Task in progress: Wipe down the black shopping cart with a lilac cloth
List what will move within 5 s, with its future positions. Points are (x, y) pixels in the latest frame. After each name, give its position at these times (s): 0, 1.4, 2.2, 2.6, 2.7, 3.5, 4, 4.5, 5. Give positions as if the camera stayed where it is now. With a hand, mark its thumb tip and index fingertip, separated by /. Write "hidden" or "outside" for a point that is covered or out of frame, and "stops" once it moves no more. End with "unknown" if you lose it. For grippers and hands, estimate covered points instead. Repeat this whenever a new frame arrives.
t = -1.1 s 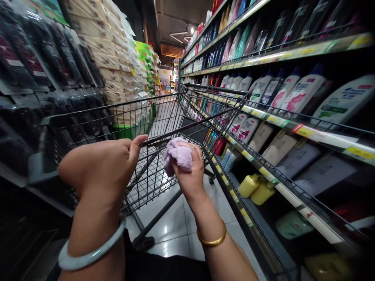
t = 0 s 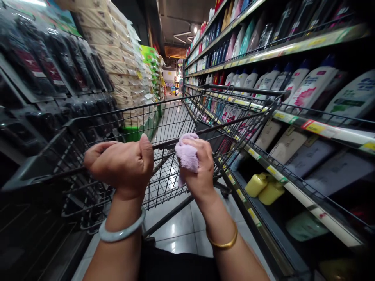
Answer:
lilac cloth: (187, 154) (179, 172) (194, 158) (204, 155) (195, 160) (203, 155) (193, 163) (193, 157) (207, 147)
black shopping cart: (161, 152) (163, 153) (166, 154) (169, 154) (171, 153) (180, 153) (178, 153) (186, 151) (189, 151)
left hand: (144, 141)/(145, 160) (161, 132)/(163, 148) (142, 134)/(144, 154) (184, 134)/(185, 140) (187, 134)/(186, 143) (194, 139)/(186, 138) (191, 139)/(184, 137) (188, 132)/(177, 141) (175, 132)/(164, 148)
right hand: (184, 155)/(185, 141) (184, 175)/(175, 167) (192, 158)/(187, 150) (200, 155)/(197, 146) (194, 159)/(191, 151) (197, 158)/(193, 150) (187, 164)/(181, 157) (193, 157)/(186, 151) (202, 151)/(198, 137)

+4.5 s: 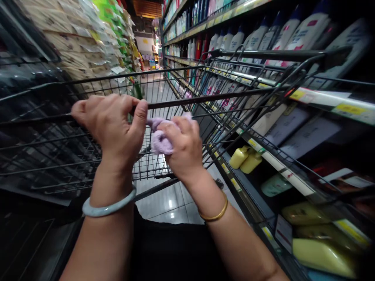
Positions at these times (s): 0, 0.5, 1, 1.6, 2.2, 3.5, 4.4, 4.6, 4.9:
lilac cloth: (163, 135) (177, 122) (186, 117) (175, 123) (166, 129) (192, 126) (222, 122) (204, 131) (253, 121)
black shopping cart: (151, 129) (155, 129) (155, 129) (156, 129) (150, 127) (162, 129) (170, 133) (168, 132) (166, 131)
left hand: (147, 103)/(138, 116) (126, 102)/(120, 126) unknown
right hand: (162, 136)/(154, 129) (172, 126)/(165, 110) (185, 115)/(179, 106) (176, 124)/(174, 118) (168, 132)/(163, 124) (188, 130)/(181, 119) (214, 123)/(212, 111) (209, 129)/(206, 118) (248, 122)/(249, 110)

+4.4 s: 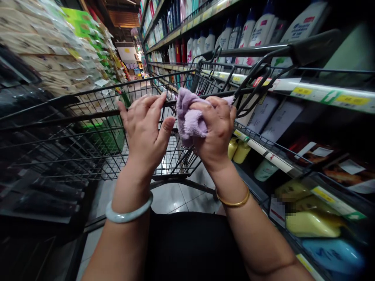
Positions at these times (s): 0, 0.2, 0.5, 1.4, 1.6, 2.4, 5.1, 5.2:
lilac cloth: (191, 118) (179, 128) (213, 113) (198, 119) (187, 135) (194, 127) (203, 111) (212, 115)
black shopping cart: (144, 133) (143, 132) (143, 132) (148, 130) (146, 130) (147, 127) (182, 120) (184, 120)
left hand: (173, 117)/(170, 97) (173, 115)/(167, 94) (172, 110)/(167, 102) (156, 100)/(156, 101) (172, 105)/(177, 98) (174, 110)/(177, 101) (217, 130)/(206, 97) (217, 130)/(206, 97)
right hand: (184, 119)/(182, 110) (182, 125)/(179, 117) (208, 114)/(209, 105) (196, 122)/(193, 115) (182, 134)/(178, 128) (194, 131)/(191, 124) (268, 83)/(235, 100) (266, 83)/(232, 101)

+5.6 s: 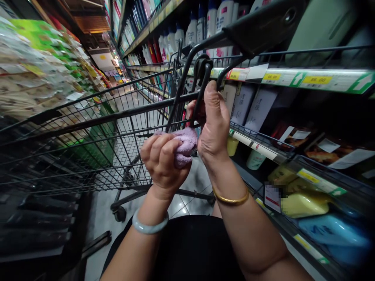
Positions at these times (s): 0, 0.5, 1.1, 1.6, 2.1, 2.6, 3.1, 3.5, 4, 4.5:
lilac cloth: (183, 145) (167, 151) (161, 155) (164, 152) (164, 155) (136, 152) (133, 150) (131, 152) (139, 148) (161, 150)
black shopping cart: (132, 137) (127, 134) (119, 138) (112, 144) (110, 147) (104, 147) (98, 148) (92, 149) (95, 149) (102, 148)
left hand: (187, 151)/(183, 143) (169, 157)/(163, 146) (162, 160)/(154, 149) (165, 160)/(155, 151) (169, 161)/(158, 153) (142, 159)/(126, 152) (138, 157)/(121, 150) (135, 156)/(116, 148) (144, 155)/(129, 147) (163, 158)/(155, 149)
right hand: (212, 79)/(195, 102) (202, 79)/(197, 101) (212, 99)/(193, 106) (206, 107)/(181, 119) (208, 108)/(181, 120) (204, 107)/(181, 124) (204, 111)/(180, 127) (200, 117)/(176, 125) (187, 114)/(178, 132) (180, 119)/(182, 137)

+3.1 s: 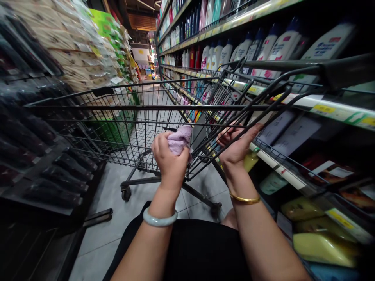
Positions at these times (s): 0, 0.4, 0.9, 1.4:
lilac cloth: (180, 140) (178, 140) (186, 139) (208, 146)
left hand: (180, 147)/(172, 136) (179, 145)/(169, 133) (187, 147)/(180, 136) (205, 155)/(205, 144)
right hand: (266, 122)/(231, 131) (265, 127)/(228, 128) (243, 121)/(227, 135) (231, 124)/(225, 140)

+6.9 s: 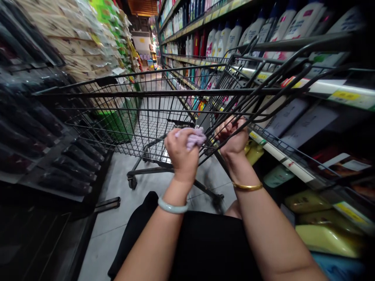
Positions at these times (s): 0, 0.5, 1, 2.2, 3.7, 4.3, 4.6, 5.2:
lilac cloth: (195, 138) (193, 142) (200, 144) (161, 129) (196, 128) (199, 133) (199, 134) (200, 137)
left hand: (192, 142)/(195, 134) (189, 145)/(193, 138) (196, 148)/(200, 141) (163, 135)/(162, 124) (191, 135)/(192, 126) (194, 138)/(196, 130) unknown

